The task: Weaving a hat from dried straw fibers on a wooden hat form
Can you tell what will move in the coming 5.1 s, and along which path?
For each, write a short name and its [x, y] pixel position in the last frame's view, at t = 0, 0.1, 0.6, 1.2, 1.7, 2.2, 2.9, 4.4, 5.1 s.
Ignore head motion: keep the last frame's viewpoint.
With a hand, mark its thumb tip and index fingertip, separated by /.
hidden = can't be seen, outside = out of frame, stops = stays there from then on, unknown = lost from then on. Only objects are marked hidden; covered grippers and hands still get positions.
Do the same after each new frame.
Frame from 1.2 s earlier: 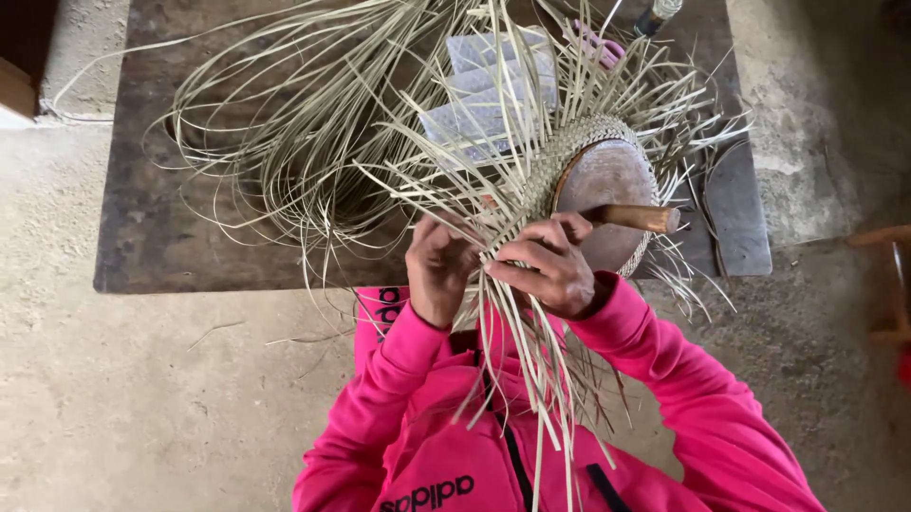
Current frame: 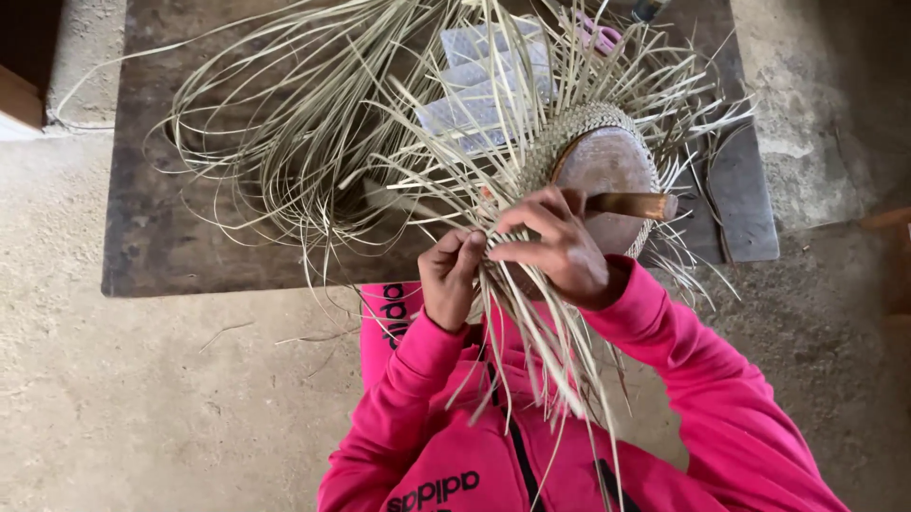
partly woven straw hat with loose strands: [541, 192] [548, 188] [546, 189] [549, 185] [553, 182] [550, 180] [563, 184] [575, 178] [593, 179]
left hand: [482, 236]/[487, 253] [485, 238]/[489, 253] [486, 236]/[484, 258] [490, 233]/[483, 263] [500, 227]/[489, 251] [496, 223]/[495, 237] [509, 217]/[512, 227] [513, 207]/[513, 216] [540, 204]/[535, 205]
right hand: [498, 266]/[487, 253] [475, 251]/[477, 239] [496, 257]/[496, 247] [484, 230]/[494, 230] [484, 203]/[479, 197] [499, 211]/[501, 219] [511, 213]/[518, 220] [511, 185]/[515, 188] [522, 182]/[523, 188]

